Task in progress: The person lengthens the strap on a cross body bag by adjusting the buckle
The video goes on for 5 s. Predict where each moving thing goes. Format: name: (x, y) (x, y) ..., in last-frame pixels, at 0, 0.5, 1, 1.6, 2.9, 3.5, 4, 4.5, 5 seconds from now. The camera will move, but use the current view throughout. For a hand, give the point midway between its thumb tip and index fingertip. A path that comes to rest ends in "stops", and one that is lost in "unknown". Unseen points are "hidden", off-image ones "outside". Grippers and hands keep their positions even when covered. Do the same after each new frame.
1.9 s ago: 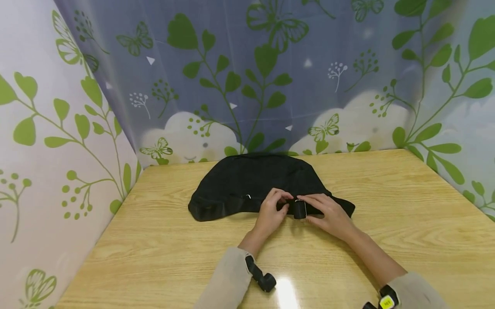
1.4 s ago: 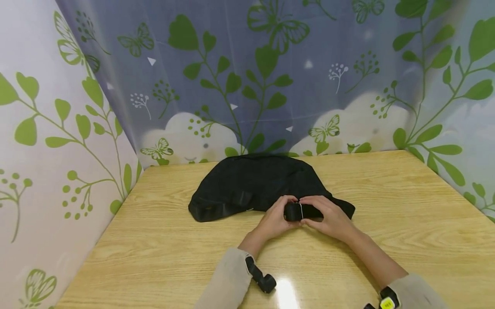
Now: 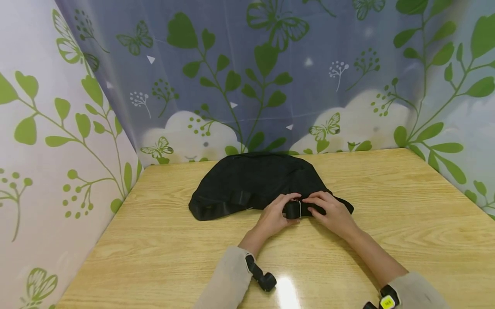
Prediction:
left hand: (297, 206) (296, 206) (293, 203) (295, 206) (294, 202) (295, 203) (288, 199) stops
right hand: (304, 204) (307, 201) (322, 195) (304, 203) (316, 195) (297, 205) stops

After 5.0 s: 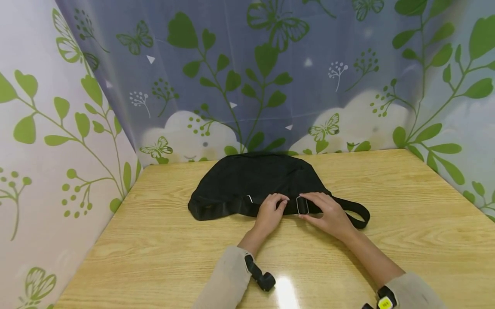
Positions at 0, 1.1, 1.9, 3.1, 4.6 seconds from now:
left hand: (286, 198) (288, 199) (284, 198) (289, 200) (297, 209)

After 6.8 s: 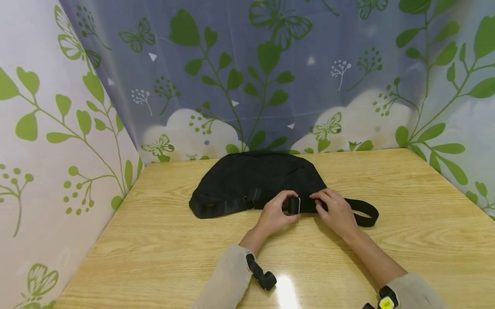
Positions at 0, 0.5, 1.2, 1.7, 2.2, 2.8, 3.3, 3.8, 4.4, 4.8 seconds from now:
left hand: (296, 203) (297, 204) (295, 202) (298, 204) (309, 227) (251, 208) (248, 210) (249, 221) (228, 225) (220, 226)
right hand: (311, 198) (303, 202) (313, 196) (305, 198) (301, 220) (294, 269) (303, 235) (324, 219) (321, 230) (323, 236)

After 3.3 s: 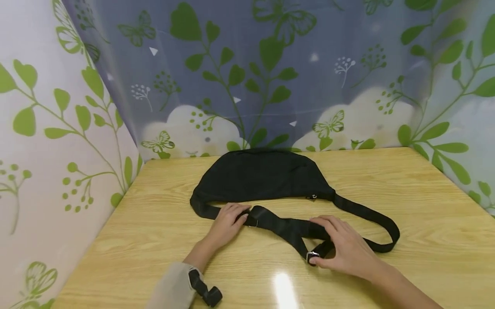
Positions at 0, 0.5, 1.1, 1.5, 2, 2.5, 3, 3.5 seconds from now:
left hand: (250, 208) (250, 219) (229, 223) (221, 224) (217, 220) (227, 225) (233, 241) (225, 251)
right hand: (305, 234) (326, 218) (323, 228) (324, 234) (325, 236) (305, 231) (299, 259) (291, 288)

